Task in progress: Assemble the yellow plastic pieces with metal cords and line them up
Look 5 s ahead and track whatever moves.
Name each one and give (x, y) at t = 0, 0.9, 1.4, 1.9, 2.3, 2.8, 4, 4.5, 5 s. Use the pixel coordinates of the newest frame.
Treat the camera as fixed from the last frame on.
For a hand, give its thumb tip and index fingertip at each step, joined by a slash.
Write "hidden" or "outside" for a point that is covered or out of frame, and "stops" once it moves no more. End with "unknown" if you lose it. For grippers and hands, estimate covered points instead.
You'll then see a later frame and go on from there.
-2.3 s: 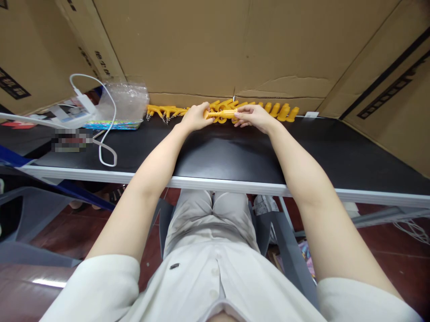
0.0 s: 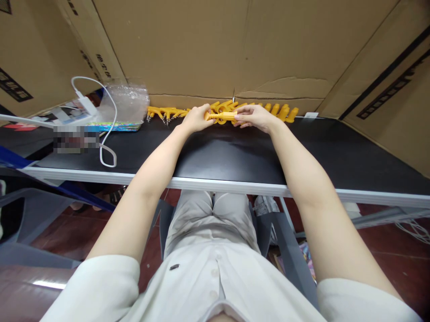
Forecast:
yellow plastic corkscrew with sleeve: (222, 116) (222, 116) (223, 116) (223, 108) (228, 81) (208, 106) stops
left hand: (212, 122)/(211, 115) (212, 121)/(211, 115) (212, 121)/(211, 114) (211, 118)/(210, 101) (195, 114)/(195, 113) (194, 115)/(195, 116) (196, 116)/(197, 119) stops
right hand: (228, 118)/(234, 114) (229, 114)/(234, 114) (230, 112)/(235, 114) (232, 104)/(239, 105) (224, 88)/(229, 78) (216, 116)/(208, 109) unknown

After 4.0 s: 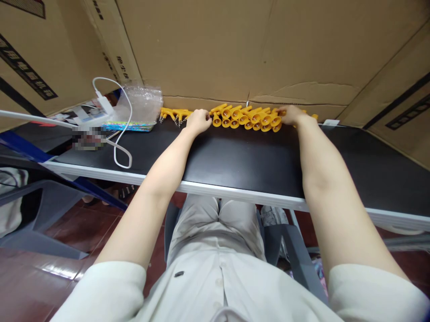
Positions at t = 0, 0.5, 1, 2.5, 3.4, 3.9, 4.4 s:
yellow T-shaped corkscrew handle: (184, 114) (184, 114) (184, 114) (195, 117) (171, 79) (172, 82) (180, 95)
yellow plastic corkscrew sleeve: (277, 127) (277, 127) (277, 127) (277, 127) (277, 127) (277, 127) (299, 132)
left hand: (208, 120)/(209, 122) (208, 120)/(209, 122) (208, 121)/(209, 123) (191, 126)/(194, 122) (173, 93)/(178, 95) (186, 91)/(185, 90) (194, 88)/(194, 96)

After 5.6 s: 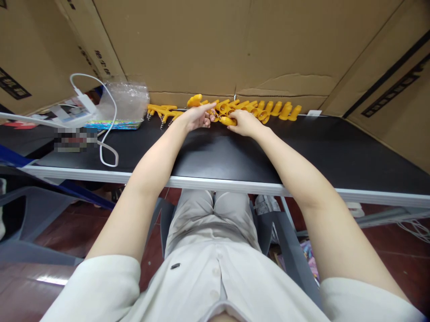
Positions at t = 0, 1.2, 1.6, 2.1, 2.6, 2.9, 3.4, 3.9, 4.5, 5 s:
yellow T-shaped corkscrew handle: (200, 103) (212, 112) (213, 116) (213, 117) (214, 116) stops
left hand: (216, 102)/(216, 111) (214, 104)/(210, 108) (207, 116)/(212, 108) (211, 125)/(212, 117) (208, 124)/(212, 114) (207, 122)/(211, 113) (209, 122)/(211, 112) (214, 121)/(210, 113) stops
right hand: (229, 127)/(228, 124) (229, 125)/(228, 120) (230, 124)/(228, 117) (229, 122)/(226, 115) (226, 124)/(228, 115) (226, 111)/(236, 116) (231, 98)/(233, 120) (233, 101)/(233, 119) (226, 117)/(232, 114) (225, 110)/(233, 117)

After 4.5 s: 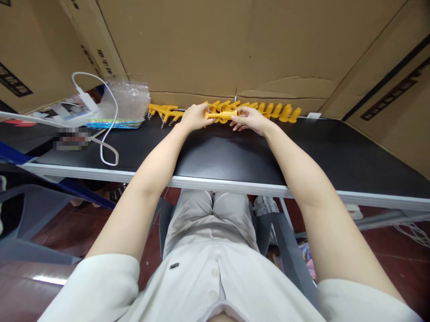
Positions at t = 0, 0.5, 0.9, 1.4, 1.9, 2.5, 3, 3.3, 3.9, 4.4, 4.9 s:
yellow T-shaped corkscrew handle: (212, 115) (212, 115) (213, 115) (213, 115) (213, 116) (213, 114) (222, 83) (216, 85) (207, 106) (212, 103) (212, 103)
yellow plastic corkscrew sleeve: (228, 115) (228, 115) (230, 115) (230, 114) (230, 114) (232, 112) (239, 86) (222, 93) (213, 108) stops
left hand: (212, 121)/(208, 114) (214, 121)/(209, 113) (215, 121)/(211, 113) (215, 121)/(210, 113) (214, 122)/(212, 114) (213, 122)/(214, 107) (192, 117)/(188, 100) (186, 122)/(175, 109) (185, 122)/(174, 114) (179, 122)/(174, 115) (178, 121)/(178, 114)
right hand: (226, 118)/(233, 116) (226, 111)/(233, 118) (228, 102)/(231, 117) (229, 99)/(230, 116) (230, 104)/(232, 116) (231, 101)/(234, 112) (223, 86)/(231, 79) (215, 100)/(213, 87) (213, 115)/(214, 104) (269, 97)/(273, 90) (284, 117)/(286, 109)

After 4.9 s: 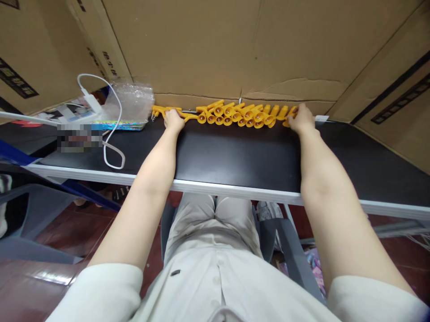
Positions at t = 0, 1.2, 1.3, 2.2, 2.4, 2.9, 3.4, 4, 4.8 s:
yellow T-shaped corkscrew handle: (180, 115) (187, 93) (189, 95) (207, 105) (218, 115) (219, 118) stops
yellow plastic corkscrew sleeve: (288, 121) (286, 120) (291, 107) (232, 121) (234, 120) stops
left hand: (182, 123)/(181, 116) (189, 96)/(182, 91) unknown
right hand: (291, 120)/(293, 112) (280, 125)/(283, 121) (285, 114)/(285, 109) (228, 128)/(230, 123) (231, 126)/(232, 122) (232, 126)/(237, 114) (233, 124)/(242, 115) (236, 111)/(239, 120) (233, 120)/(241, 120)

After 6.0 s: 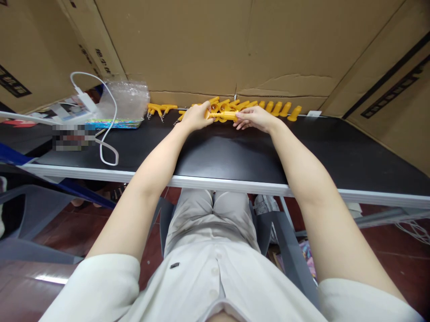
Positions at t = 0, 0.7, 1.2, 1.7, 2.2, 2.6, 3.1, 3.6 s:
yellow T-shaped corkscrew handle: (212, 115) (213, 116) (213, 115) (212, 115) (213, 116) (213, 116) (213, 115) (214, 105)
yellow plastic corkscrew sleeve: (228, 115) (229, 116) (228, 115) (228, 115) (229, 116) (229, 116) (230, 115) (234, 103)
left hand: (211, 121)/(211, 111) (212, 121)/(211, 111) (210, 121)/(210, 111) (212, 121)/(211, 112) (212, 122)/(211, 114) (212, 122)/(212, 112) (213, 121)/(211, 110) (215, 118)/(215, 92)
right hand: (228, 114)/(235, 118) (229, 107)/(233, 118) (228, 114)/(234, 116) (227, 113)/(235, 116) (227, 106)/(234, 116) (229, 106)/(233, 116) (230, 105)/(232, 117) (238, 92)/(235, 103)

